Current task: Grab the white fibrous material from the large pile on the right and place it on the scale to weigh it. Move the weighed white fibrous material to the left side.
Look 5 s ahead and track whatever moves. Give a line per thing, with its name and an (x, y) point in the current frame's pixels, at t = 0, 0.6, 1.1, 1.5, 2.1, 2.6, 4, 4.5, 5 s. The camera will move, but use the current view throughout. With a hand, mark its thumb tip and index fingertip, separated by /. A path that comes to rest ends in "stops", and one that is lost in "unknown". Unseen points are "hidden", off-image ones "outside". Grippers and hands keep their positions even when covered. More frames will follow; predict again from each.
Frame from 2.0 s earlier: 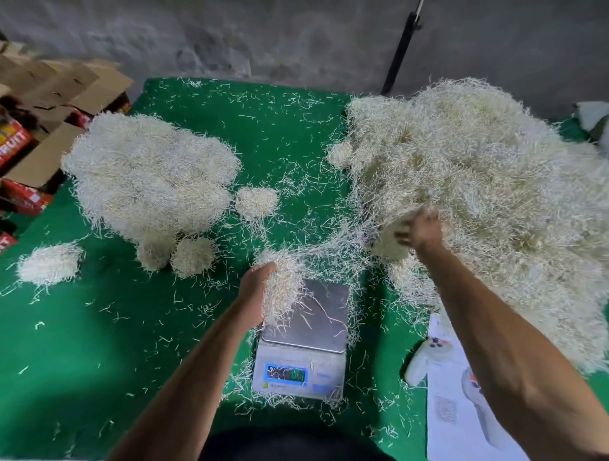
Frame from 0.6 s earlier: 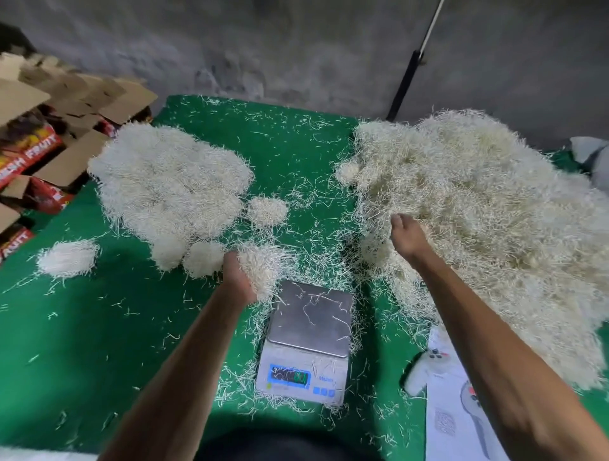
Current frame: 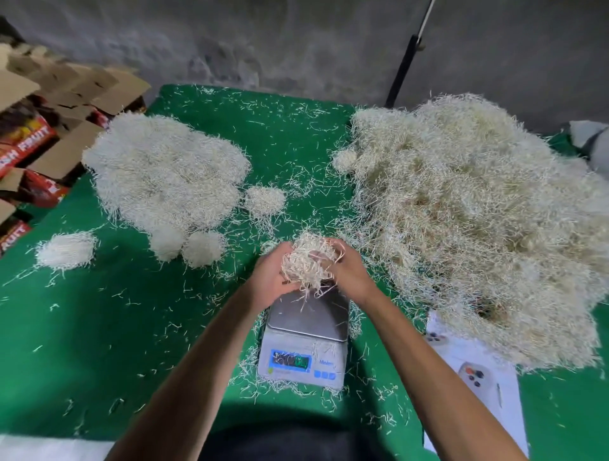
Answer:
small bundle of white fibers: (309, 261) (304, 293) (304, 293) (304, 293) (305, 268) (276, 229) (235, 221) stops
left hand: (299, 256)/(296, 255) (238, 279)/(247, 294) (254, 349)/(255, 321) (250, 333)/(252, 315) (293, 271)/(295, 271) (265, 214)/(283, 220) (239, 233)/(264, 238) (327, 229)/(340, 246) (356, 241)/(342, 234)
right hand: (314, 261)/(321, 243) (366, 307)/(364, 323) (356, 351)/(363, 332) (362, 338)/(364, 331) (296, 245)/(318, 243) (273, 214)/(277, 203) (273, 186)/(278, 193) (370, 263)/(386, 245) (396, 256)/(399, 257)

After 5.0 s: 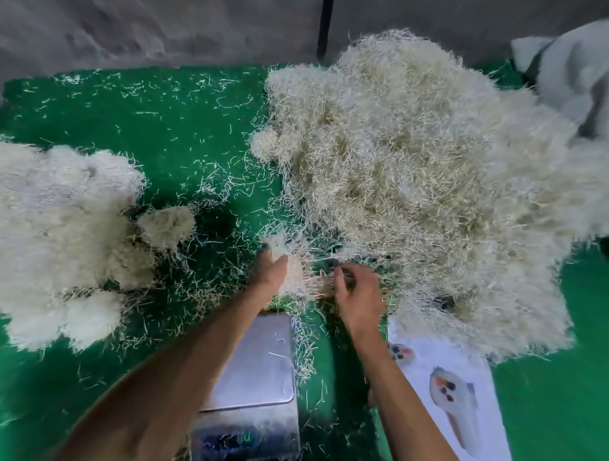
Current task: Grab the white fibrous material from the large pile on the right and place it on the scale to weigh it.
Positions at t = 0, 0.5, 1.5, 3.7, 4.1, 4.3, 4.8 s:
small bundle of white fibers: (293, 268) (273, 271) (258, 272) hidden hidden hidden (224, 266)
left hand: (288, 258)/(272, 250) (277, 255)/(282, 273) (255, 240)/(256, 245) unknown
right hand: (337, 270)/(342, 267) (282, 272)/(269, 285) (316, 231)/(330, 227) (279, 216)/(282, 239) unknown

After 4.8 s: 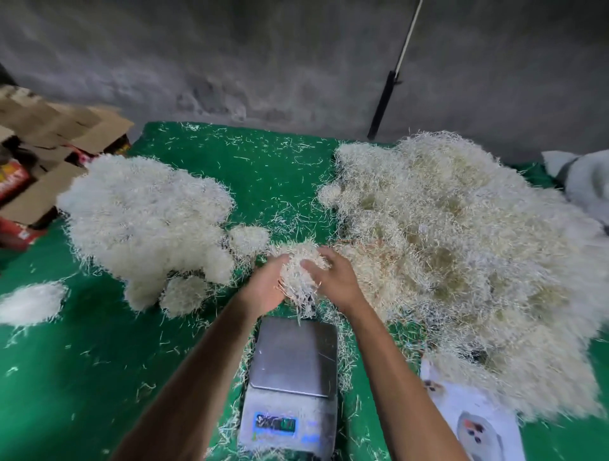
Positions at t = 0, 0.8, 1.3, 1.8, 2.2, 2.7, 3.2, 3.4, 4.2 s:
small bundle of white fibers: (302, 272) (282, 299) (240, 337) (254, 337) (291, 339) stops
left hand: (290, 257)/(292, 256) (263, 312)/(273, 318) (226, 321)/(241, 328) (244, 321)/(237, 307) (269, 328)/(255, 343) (230, 417)/(230, 387) (226, 429)/(226, 395) (228, 429)/(227, 396) (261, 340)/(264, 354)
right hand: (302, 262)/(316, 247) (280, 297)/(309, 293) (262, 321)/(256, 320) (244, 343)/(267, 313) (326, 322)/(325, 328) (346, 420)/(357, 393) (345, 423)/(355, 397) (345, 422)/(355, 397) (327, 341)/(329, 336)

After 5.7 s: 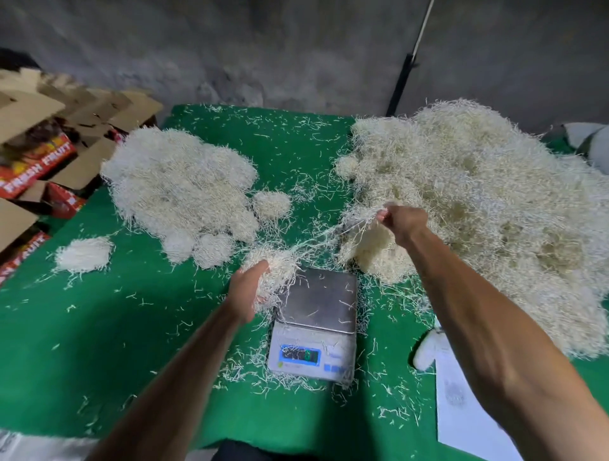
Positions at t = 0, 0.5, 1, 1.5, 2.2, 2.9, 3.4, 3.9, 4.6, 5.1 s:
small bundle of white fibers: (272, 273) (296, 272) (316, 271) (294, 280) (286, 284) (252, 275) (280, 268) (286, 248) (312, 297) (316, 296)
left hand: (269, 262)/(253, 274) (293, 260)/(281, 267) (323, 268)/(295, 258) (299, 279)/(264, 274) (289, 287)/(262, 285) (249, 273)/(249, 278) (276, 268)/(274, 275) (281, 245)/(288, 247) (295, 273)/(290, 264) (251, 348)/(255, 315)
right hand: (388, 209)/(386, 211) (319, 245)/(321, 244) (338, 245)/(342, 257) (391, 250)/(393, 249) (393, 277)/(377, 280) (310, 273)/(285, 285) (334, 268)/(321, 269) (332, 275)/(332, 301) (326, 284)/(330, 279) (365, 349)/(369, 326)

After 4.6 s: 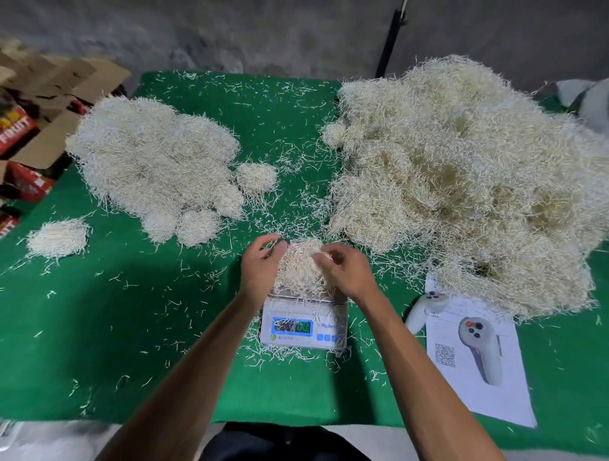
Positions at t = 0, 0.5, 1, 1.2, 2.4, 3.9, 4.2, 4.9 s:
small bundle of white fibers: (302, 269) (307, 269) (307, 269) (307, 269) (315, 252) (303, 260) stops
left hand: (283, 245)/(278, 236) (243, 323)/(245, 290) (242, 322)/(246, 291) (243, 316)/(247, 290) (317, 239)/(306, 225) (251, 295)/(251, 286) (251, 329)/(249, 301) (253, 337)/(250, 313)
right hand: (315, 256)/(319, 250) (357, 318)/(361, 295) (357, 317)/(361, 295) (357, 317)/(360, 296) (363, 209)/(359, 202) (361, 322)/(364, 301) (360, 339)/(365, 317) (362, 338)/(363, 316)

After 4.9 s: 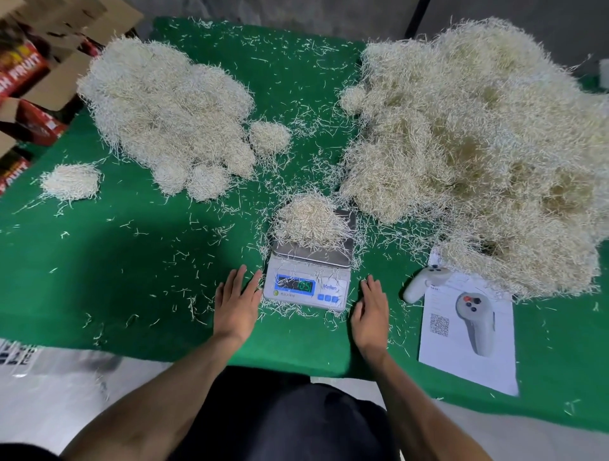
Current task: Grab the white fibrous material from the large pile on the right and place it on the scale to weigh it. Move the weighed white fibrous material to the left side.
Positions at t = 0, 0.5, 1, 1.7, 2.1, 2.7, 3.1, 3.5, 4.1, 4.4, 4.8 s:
small bundle of white fibers: (310, 222) (310, 222) (328, 210) (256, 202) (260, 196) (204, 138) (226, 157) (226, 157) hidden hidden hidden
loose clump of white fibers: hidden hidden hidden hidden hidden hidden hidden (367, 156) (380, 145) (365, 101) (367, 37)
left hand: (256, 291)/(255, 269) (265, 237)/(248, 207) (284, 213)/(291, 215) unknown
right hand: (362, 301)/(365, 282) (369, 241)/(363, 239) (331, 188)/(340, 200) (255, 194)/(242, 177) (243, 169)/(250, 197) (229, 122)/(240, 138) (275, 157)/(284, 147) (351, 183)/(368, 158) (404, 114)/(401, 137) (432, 106)/(425, 126) (374, 73)/(397, 25)

